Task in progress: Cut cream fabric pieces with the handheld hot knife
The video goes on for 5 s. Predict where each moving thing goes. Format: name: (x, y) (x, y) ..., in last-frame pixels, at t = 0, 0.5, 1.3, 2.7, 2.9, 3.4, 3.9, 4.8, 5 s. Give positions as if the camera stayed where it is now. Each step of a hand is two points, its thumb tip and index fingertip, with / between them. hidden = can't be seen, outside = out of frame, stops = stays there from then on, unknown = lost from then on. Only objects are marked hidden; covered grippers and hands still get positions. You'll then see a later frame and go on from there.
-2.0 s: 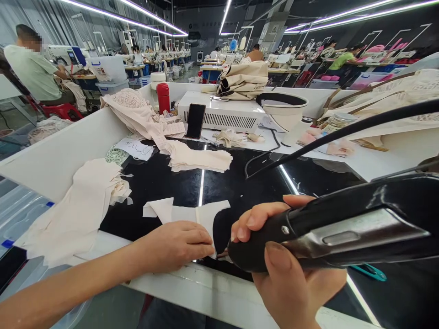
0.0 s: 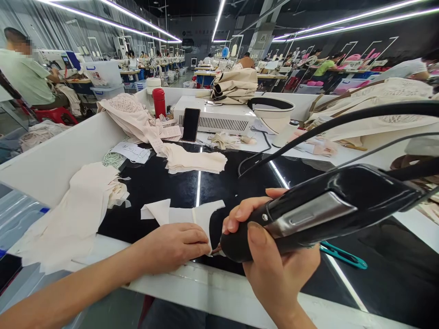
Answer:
black handheld hot knife: (310, 215) (313, 228) (311, 180) (291, 176) (291, 175) (299, 176) (301, 177) (299, 181) (305, 184)
cream fabric piece: (187, 218) (186, 227) (183, 237) (183, 236) (183, 236) (183, 236) (183, 236) (183, 238) (186, 242)
left hand: (200, 247)/(213, 252) (190, 249)/(206, 257) (215, 231)/(225, 228) (215, 231)/(222, 225) (215, 232)/(222, 226) (216, 231)/(223, 225) (214, 231)/(223, 225) stops
right hand: (250, 215)/(268, 194) (253, 227)/(273, 206) (267, 179)/(288, 175) (254, 177)/(271, 179) (253, 176)/(270, 178) (256, 175)/(271, 178) (258, 177)/(275, 178) (256, 182)/(270, 184) (257, 184)/(274, 185)

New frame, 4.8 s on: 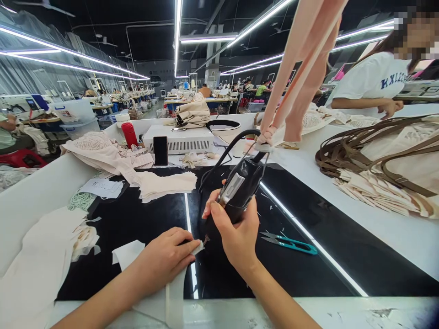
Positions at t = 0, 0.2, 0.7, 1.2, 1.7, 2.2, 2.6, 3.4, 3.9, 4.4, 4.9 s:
black handheld hot knife: (237, 191) (241, 193) (241, 194) (231, 191) (228, 193) (238, 192) (234, 194) (245, 200) (239, 203) (245, 200) (247, 204)
cream fabric piece: (163, 272) (165, 276) (166, 280) (165, 280) (166, 281) (165, 281) (166, 281) (166, 281) (166, 281) (166, 281) (169, 278)
left hand: (192, 253)/(201, 245) (189, 253)/(198, 248) (185, 259)/(191, 257) (185, 257)/(191, 258) (185, 259)/(192, 258) (184, 258)/(192, 258) (184, 259)/(192, 258) (185, 259)/(192, 257) (184, 259)/(192, 257) (185, 259)/(192, 257) (168, 261)/(186, 250)
right hand: (209, 198)/(221, 198) (209, 200)/(223, 198) (210, 201)/(224, 196) (202, 198)/(215, 192) (197, 200)/(212, 196) (208, 198)/(221, 192) (206, 200)/(220, 193) (210, 206)/(225, 193) (204, 209)/(220, 198) (213, 206)/(228, 192) (213, 209)/(227, 204)

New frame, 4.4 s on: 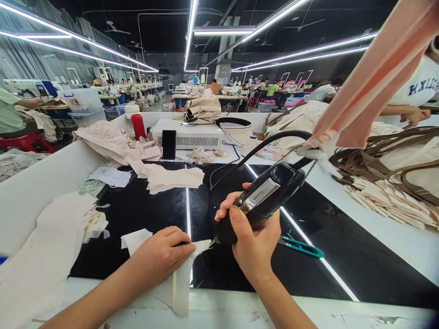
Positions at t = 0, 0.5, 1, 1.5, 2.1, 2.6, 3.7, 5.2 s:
black handheld hot knife: (261, 198) (264, 203) (273, 216) (276, 221) (276, 214) (244, 204) (240, 211) (243, 205)
cream fabric piece: (171, 270) (174, 267) (170, 261) (169, 260) (166, 256) (166, 255) (167, 257) (171, 256)
left hand: (191, 251)/(197, 250) (174, 251)/(191, 243) (166, 259)/(190, 255) (168, 259)/(188, 259) (207, 301)/(202, 259) (212, 301)/(202, 260) (195, 298)/(192, 268) (199, 301)/(195, 269)
right hand: (227, 202)/(243, 190) (226, 205)/(241, 201) (228, 217)/(248, 212) (228, 221)/(252, 214) (227, 217)/(246, 212) (210, 208)/(226, 200) (201, 216)/(221, 204) (203, 211)/(222, 197)

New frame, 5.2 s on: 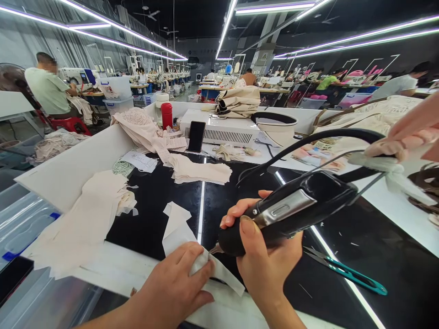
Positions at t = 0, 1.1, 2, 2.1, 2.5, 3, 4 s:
black handheld hot knife: (288, 211) (341, 220) (336, 240) (336, 239) (340, 240) (338, 222) (304, 207)
cream fabric piece: (189, 245) (199, 241) (191, 238) (191, 238) stops
left hand: (213, 294)/(213, 263) (192, 249)/(200, 245) (223, 275)/(224, 277) (218, 270)/(223, 271) (210, 264)/(220, 264) (212, 265)/(221, 264) (210, 269)/(223, 267)
right hand: (236, 209)/(260, 198) (275, 214)/(297, 199) (267, 231)/(293, 219) (267, 231)/(293, 219) (277, 233)/(295, 217) (275, 219)/(293, 205) (254, 205)/(275, 193)

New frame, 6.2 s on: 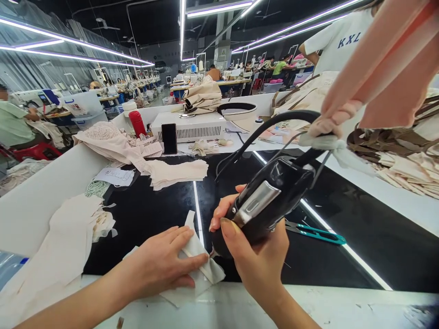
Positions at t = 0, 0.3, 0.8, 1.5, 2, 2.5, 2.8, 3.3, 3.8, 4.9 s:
black handheld hot knife: (264, 204) (282, 196) (272, 193) (242, 187) (226, 185) (222, 180) (226, 180) (235, 182) (239, 182) (242, 176)
left hand: (194, 284)/(207, 254) (197, 287)/(206, 256) (200, 286)/(209, 255) (196, 282)/(204, 256) (191, 279)/(204, 254) (191, 278)/(204, 254) (187, 241)/(192, 236) (180, 228)/(194, 233) (172, 234)/(192, 238) (172, 236)/(192, 239)
right hand: (216, 214)/(238, 199) (223, 205)/(241, 191) (215, 201)/(234, 187) (206, 192)/(222, 189) (202, 190)/(215, 190) (199, 187)/(211, 185) (199, 188)/(213, 184) (201, 189)/(216, 183) (201, 187)/(218, 179) (198, 183)/(213, 177)

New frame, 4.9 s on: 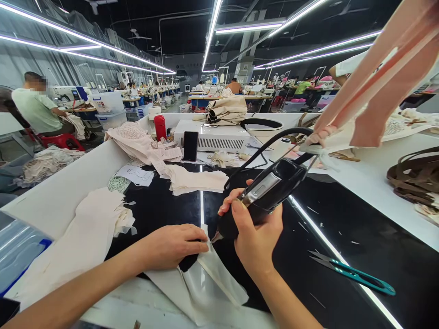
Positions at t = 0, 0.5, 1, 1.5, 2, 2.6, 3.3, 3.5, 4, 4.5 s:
black handheld hot knife: (262, 195) (263, 193) (264, 195) (263, 194) (263, 187) (285, 179) stops
cream fabric piece: (199, 285) (197, 284) (197, 285) (196, 284) (189, 273) (230, 288) (198, 251) (196, 248) (195, 244) (193, 188)
left hand: (186, 246)/(207, 252) (185, 247)/(206, 252) (185, 247)/(205, 252) (186, 243)/(206, 249) (201, 235)/(205, 236) (239, 245)/(243, 253) (166, 225)/(172, 226) (177, 260)/(188, 230) (172, 226)/(179, 213) (175, 177)/(174, 177)
right hand: (229, 196)/(246, 193) (229, 195)/(246, 191) (229, 197)/(245, 194) (231, 197)/(248, 196) (256, 203)/(277, 189) (247, 227)/(220, 231) (212, 242)/(206, 239) (213, 240)/(203, 235) (212, 233)/(211, 240) (208, 182)/(209, 190)

